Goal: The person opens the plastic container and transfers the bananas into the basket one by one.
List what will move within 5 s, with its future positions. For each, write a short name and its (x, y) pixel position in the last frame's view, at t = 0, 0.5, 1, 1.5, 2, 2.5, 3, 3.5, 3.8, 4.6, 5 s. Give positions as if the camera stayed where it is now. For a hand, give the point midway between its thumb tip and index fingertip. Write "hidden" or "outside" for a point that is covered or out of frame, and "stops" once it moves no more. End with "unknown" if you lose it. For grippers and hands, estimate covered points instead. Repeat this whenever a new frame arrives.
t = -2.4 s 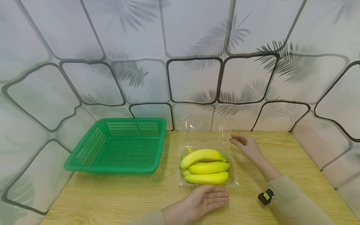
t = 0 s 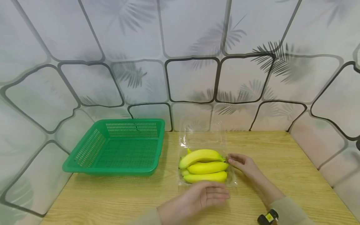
left hand: (222, 184) (213, 168) (201, 153) (192, 147) (192, 147) (193, 150) (194, 154) stops

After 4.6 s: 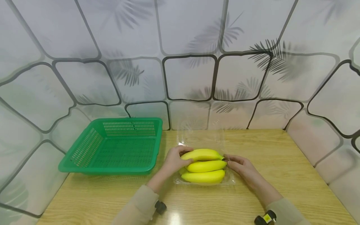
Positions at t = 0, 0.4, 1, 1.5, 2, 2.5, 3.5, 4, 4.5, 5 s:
yellow banana with dark tip: (200, 154) (200, 154) (199, 149) (196, 148) (181, 143) (163, 137) (136, 141) (129, 144) (128, 148) (129, 154)
left hand: (194, 155) (192, 153) (192, 149) (188, 147) (172, 142) (155, 138) (128, 141) (121, 144) (122, 145) (125, 149)

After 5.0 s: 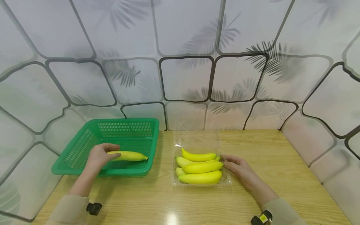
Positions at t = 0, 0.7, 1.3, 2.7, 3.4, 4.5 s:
yellow banana with dark tip: (125, 156) (117, 164) stops
left hand: (120, 150) (122, 148) (129, 142) (159, 138) (171, 144) (187, 155)

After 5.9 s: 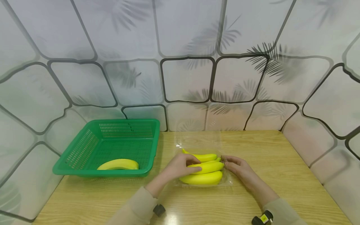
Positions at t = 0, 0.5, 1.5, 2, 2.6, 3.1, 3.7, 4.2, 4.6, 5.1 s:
yellow banana with green tip: (204, 167) (204, 167) (204, 164) (200, 157) (188, 148) (177, 142) (165, 140) (152, 140) (142, 144) (132, 147)
left hand: (201, 166) (202, 168) (201, 165) (196, 158) (184, 149) (172, 144) (160, 142) (148, 143) (137, 146) (127, 149)

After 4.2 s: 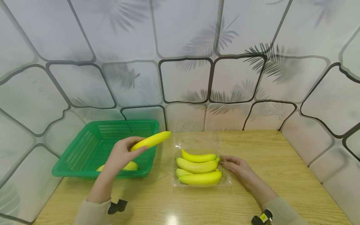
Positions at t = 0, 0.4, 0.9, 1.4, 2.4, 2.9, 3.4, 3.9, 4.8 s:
yellow banana with green tip: (151, 141) (140, 144) (129, 147) (124, 151) (125, 157) (122, 148) stops
left hand: (147, 143) (136, 147) (126, 150) (122, 153) (124, 157) (123, 154) (127, 151) (139, 148) (160, 145)

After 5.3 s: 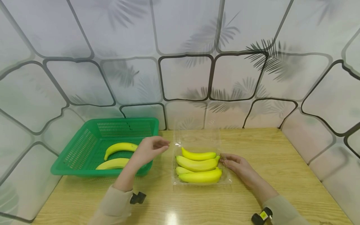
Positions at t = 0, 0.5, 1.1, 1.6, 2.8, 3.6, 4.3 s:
left hand: (169, 146) (177, 149) (182, 153) (186, 157) (197, 170) (202, 174) (202, 177)

